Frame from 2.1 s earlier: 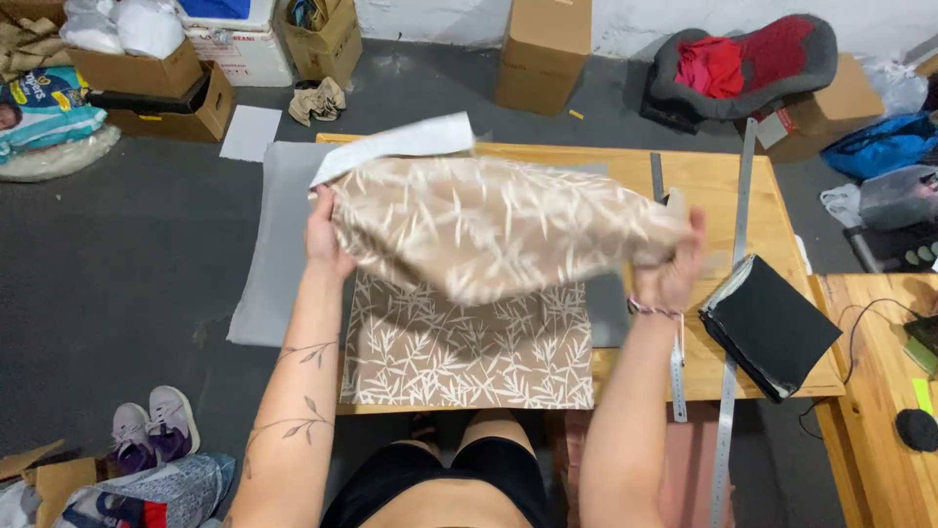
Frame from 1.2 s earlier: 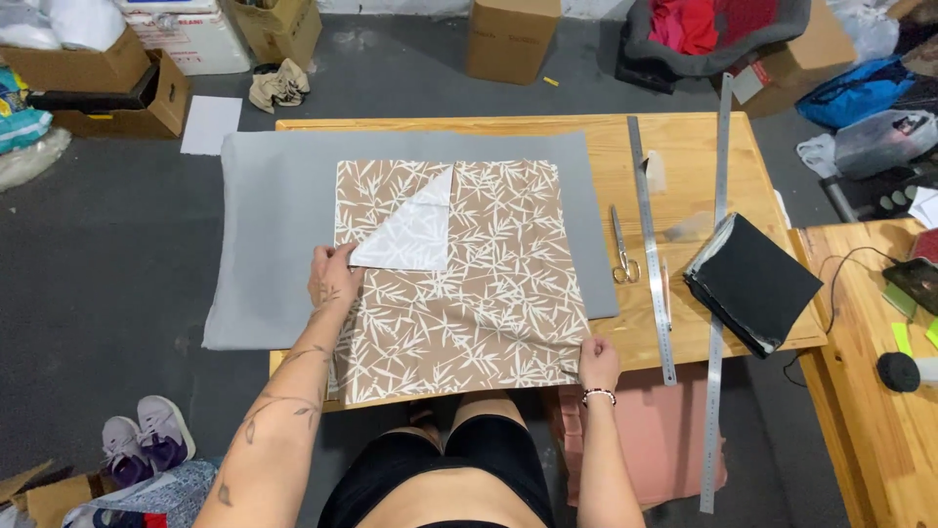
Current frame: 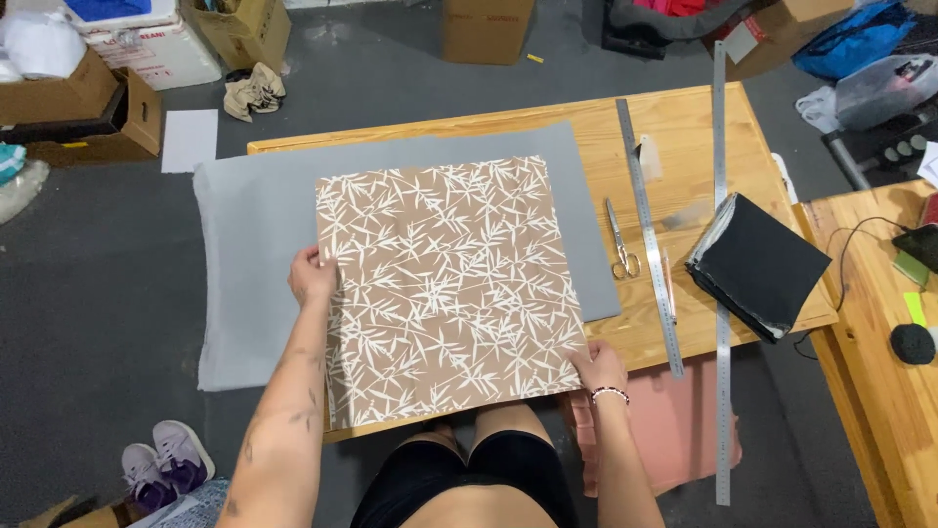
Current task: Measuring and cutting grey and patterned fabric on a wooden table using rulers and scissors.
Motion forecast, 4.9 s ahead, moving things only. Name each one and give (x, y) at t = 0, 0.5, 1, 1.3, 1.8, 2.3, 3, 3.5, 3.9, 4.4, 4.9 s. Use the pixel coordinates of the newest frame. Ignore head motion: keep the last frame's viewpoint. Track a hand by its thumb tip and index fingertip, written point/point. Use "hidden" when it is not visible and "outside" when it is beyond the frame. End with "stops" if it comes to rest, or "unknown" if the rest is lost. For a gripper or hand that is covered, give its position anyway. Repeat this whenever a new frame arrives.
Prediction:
beige leaf-patterned fabric: (447, 290) (453, 304) (444, 248) (447, 247) (453, 251) (514, 244) (566, 291) (781, 259) (769, 260) stops
large grey fabric: (267, 257) (267, 257) (267, 257) (267, 257) (267, 257) (267, 257) (267, 257) (267, 257) (267, 257) (401, 247) (412, 260)
left hand: (335, 262)/(319, 252) (355, 359)/(330, 356) (329, 254)/(341, 254) (351, 281)/(312, 276) (379, 278)/(343, 284) (503, 272)/(493, 273) (571, 362)/(568, 367) (593, 323)/(593, 318) (594, 319)/(579, 281) (560, 316)/(526, 295) (468, 316)/(453, 323)
right hand: (564, 352)/(584, 349) (549, 372)/(566, 365) (563, 221)/(551, 226) (542, 262)/(572, 255) (476, 313)/(481, 278) (552, 278)/(544, 279) (609, 298)/(623, 280) (849, 280)/(850, 273) (703, 263)/(705, 254) (579, 231)/(595, 198) (591, 305)/(574, 306)

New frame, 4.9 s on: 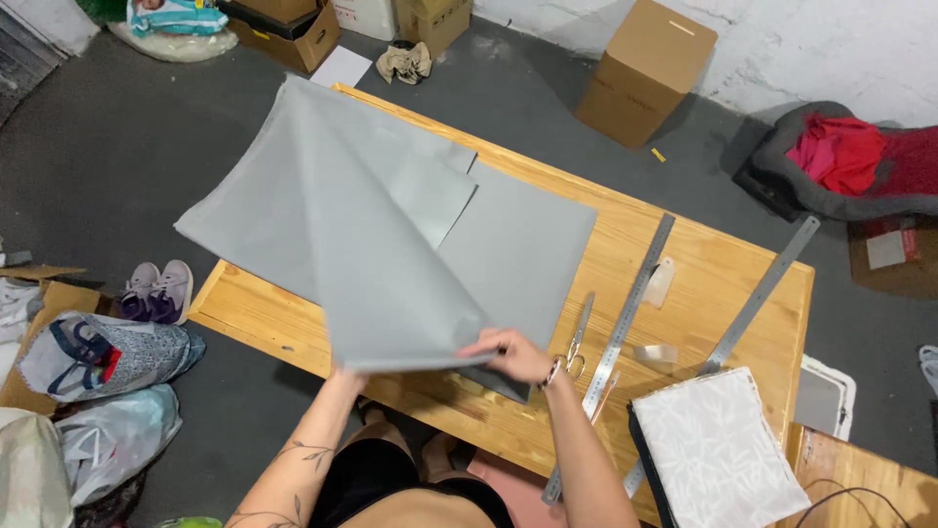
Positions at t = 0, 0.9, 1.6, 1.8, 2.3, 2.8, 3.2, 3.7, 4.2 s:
large grey fabric: (388, 242) (369, 324) (378, 295) (382, 284) (381, 283) (377, 277) (337, 262) (374, 258) (361, 260)
left hand: (336, 290)/(347, 299) (177, 430)/(172, 433) (226, 473)/(225, 465) (273, 428)/(272, 412) (312, 324)/(263, 313) (308, 317)/(241, 306) (282, 254)/(240, 213) (294, 228)/(274, 175) (327, 235)/(307, 204)
right hand: (480, 366)/(460, 355) (442, 350)/(452, 326) (419, 448)/(447, 378) (427, 461)/(460, 391) (431, 408)/(453, 385) (467, 355)/(503, 326) (407, 397)/(447, 365) (409, 353)/(453, 323) (351, 396)/(420, 352)

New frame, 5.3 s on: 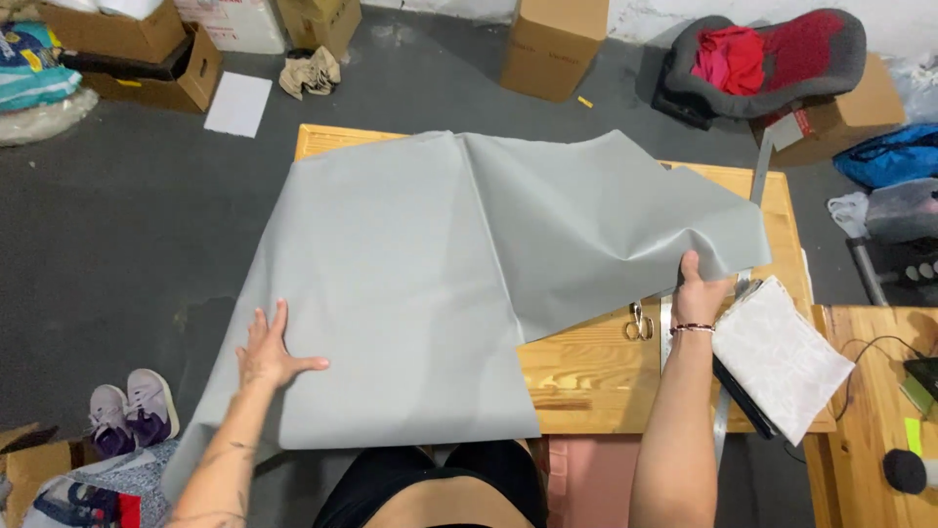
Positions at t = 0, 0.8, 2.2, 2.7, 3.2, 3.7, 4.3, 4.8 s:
large grey fabric: (462, 279) (449, 282) (453, 291) stops
shorter steel ruler: (667, 326) (667, 326) (667, 326) (678, 303) (665, 281) (553, 327) stops
left hand: (330, 367)/(280, 300) (257, 338)/(255, 296) (431, 373)/(401, 300) (436, 372)/(401, 300) (452, 373)/(403, 304) stops
right hand: (683, 248)/(708, 242) (633, 342)/(657, 321) (678, 425)/(685, 425) (678, 439)/(682, 435) (650, 472)/(646, 469) (561, 481)/(558, 472) (565, 475)/(558, 470) (565, 474)/(558, 470)

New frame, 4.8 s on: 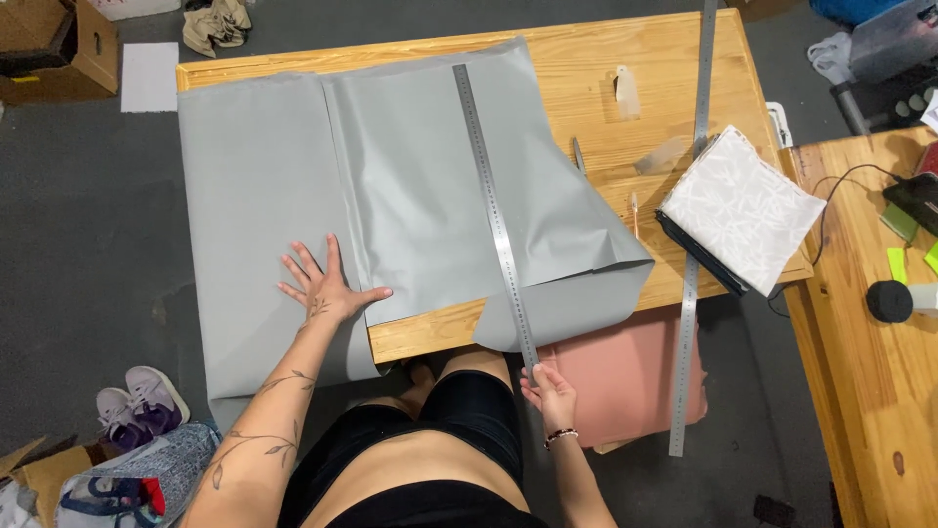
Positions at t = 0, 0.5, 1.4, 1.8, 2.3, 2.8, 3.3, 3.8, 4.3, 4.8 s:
shorter steel ruler: (495, 220) (497, 220) (496, 215) (547, 208) (640, 175) (618, 167) (608, 166) stops
translucent plastic template: (663, 155) (663, 155) (663, 155) (663, 155) (663, 155) (663, 155) (663, 155) (669, 144) (902, 193) (879, 228)
left hand: (392, 291)/(326, 234) (392, 292)/(326, 235) (392, 297)/(327, 237) (391, 298)/(329, 239) (370, 281)/(331, 238) (317, 274)/(310, 256) (338, 283)/(316, 260) (408, 266)/(319, 255) (432, 237)/(365, 209) (422, 259)/(322, 253)
right hand: (535, 367)/(529, 366) (539, 365)/(534, 363) (531, 349)/(536, 347) (576, 328)/(586, 333) (660, 293)/(674, 301) (636, 285)/(651, 276) (636, 229)/(657, 216) (651, 145)/(663, 134) (897, 177)/(920, 186) (853, 217)/(901, 238)

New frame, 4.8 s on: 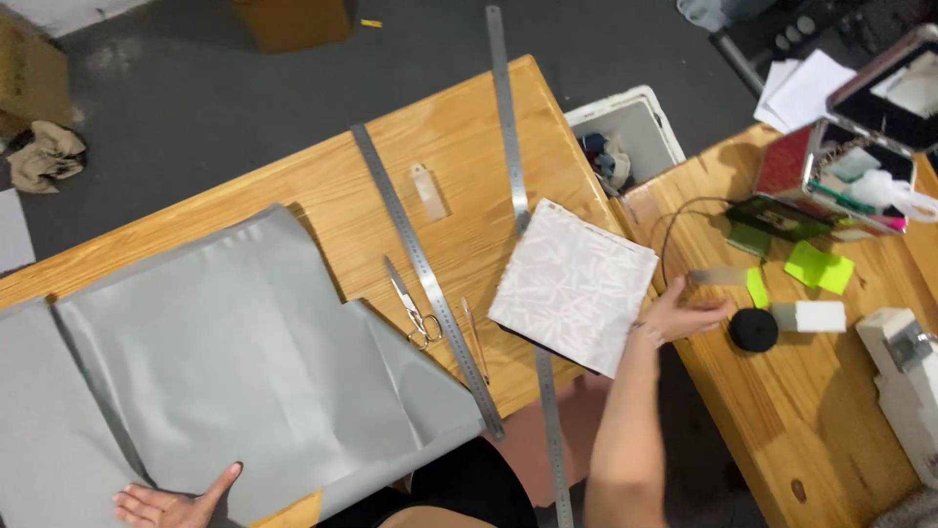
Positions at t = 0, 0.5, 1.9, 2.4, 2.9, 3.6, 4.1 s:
shorter steel ruler: (427, 279) (427, 279) (427, 279) (427, 279) (427, 279) (408, 295) (393, 297)
metal scissors: (413, 309) (390, 290) (727, 333) (767, 394) (780, 421) (758, 459) (758, 459)
translucent plastic tag-shaped template: (428, 192) (428, 192) (718, 310) (713, 318) stops
thin orange pen: (475, 339) (475, 339) (475, 339) (475, 339) (475, 339) (468, 317) (468, 308)
right hand: (684, 280)/(729, 299) (411, 309)/(413, 294) (693, 318)/(718, 330) (777, 373)/(767, 381) (775, 389)/(776, 378) (441, 353)/(471, 324) (474, 332)/(476, 325)

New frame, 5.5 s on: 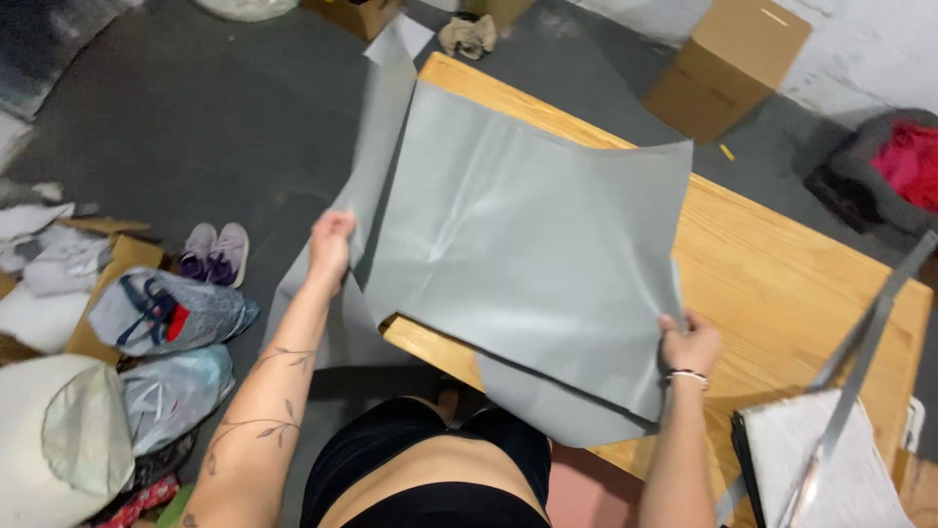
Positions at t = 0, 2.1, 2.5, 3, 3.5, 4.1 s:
large grey fabric: (506, 264) (506, 248) (503, 244) (501, 230) (529, 189) (500, 180)
left hand: (349, 217)/(352, 221) (617, 464)/(629, 462) (443, 343)/(460, 347) (399, 143)/(382, 162) (431, 25)/(452, 28) (363, 260)/(368, 250)
right hand: (665, 319)/(685, 312) (681, 377)/(641, 371) (640, 381)/(626, 388) (563, 219)/(571, 235) (668, 133)/(679, 143) (760, 129)/(772, 120)

